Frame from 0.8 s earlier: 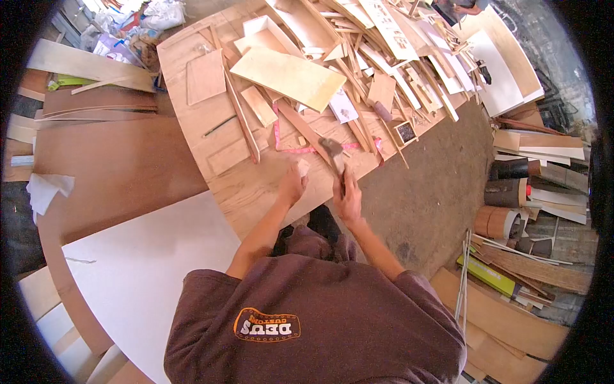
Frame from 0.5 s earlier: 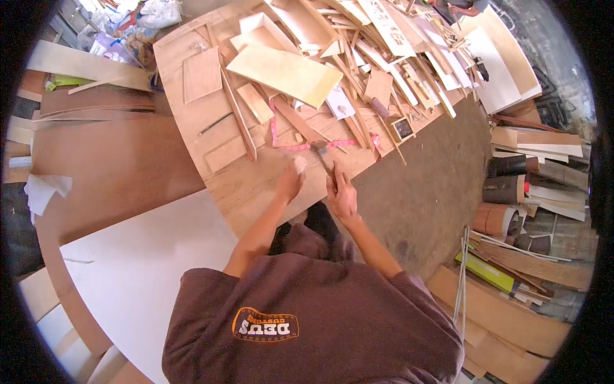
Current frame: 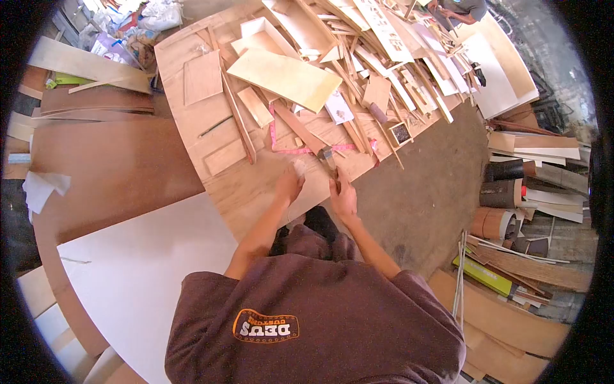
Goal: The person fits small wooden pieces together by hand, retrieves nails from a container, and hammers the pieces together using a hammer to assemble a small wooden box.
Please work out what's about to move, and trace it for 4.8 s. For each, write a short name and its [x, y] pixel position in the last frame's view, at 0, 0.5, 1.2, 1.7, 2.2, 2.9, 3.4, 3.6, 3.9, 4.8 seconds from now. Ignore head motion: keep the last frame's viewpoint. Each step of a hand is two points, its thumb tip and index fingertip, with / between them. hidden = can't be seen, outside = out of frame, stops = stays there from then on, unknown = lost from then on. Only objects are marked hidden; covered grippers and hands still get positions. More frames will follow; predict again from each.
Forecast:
hammer with wooden handle: [333, 171] [362, 146] [358, 113] [362, 123] stops
small partly assembled wooden box: [298, 171] [305, 167] [352, 114] [365, 112] [355, 129] [328, 149] [300, 153] [290, 150] [292, 141] [305, 162]
left hand: [303, 177]/[291, 164] [307, 166]/[304, 154] [339, 108]/[327, 98] [348, 95]/[345, 93] [330, 107]/[332, 103] [304, 151]/[301, 129] [296, 175]/[253, 131] [307, 180]/[244, 134] [321, 175]/[246, 131] [320, 196]/[275, 169]
right hand: [332, 179]/[340, 167] [364, 149]/[371, 140] [361, 111]/[364, 98] [366, 96]/[355, 88] [367, 105]/[356, 96] [349, 158]/[349, 142] [319, 175]/[323, 146] [315, 173]/[314, 158] [317, 165]/[327, 159] [323, 173]/[320, 125]

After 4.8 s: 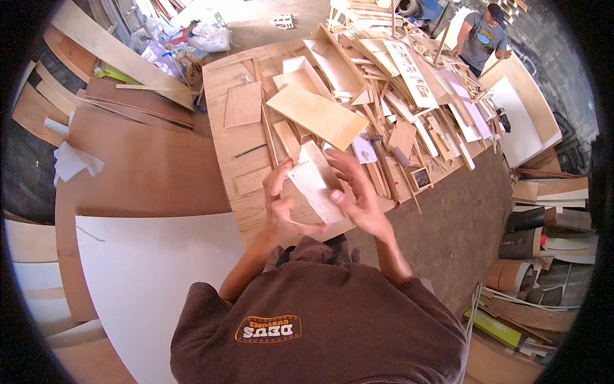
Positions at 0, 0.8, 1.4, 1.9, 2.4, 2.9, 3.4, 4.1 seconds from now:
small partly assembled wooden box: [319, 184] [317, 203] [310, 185] [294, 173] [312, 182] [325, 180] [312, 208] [293, 209]
left hand: [330, 218]/[293, 186] [314, 243]/[274, 199] [307, 228]/[274, 166] [311, 205]/[264, 180] [327, 216]/[277, 190] [340, 214]/[295, 183] [313, 223]/[299, 198] [289, 224]/[288, 207]
right hand: [331, 194]/[334, 155] [325, 181]/[321, 163] [323, 176]/[323, 150] [329, 192]/[327, 166] [343, 203]/[343, 176] [347, 205]/[350, 179] [332, 210]/[337, 210] [329, 208]/[332, 201]

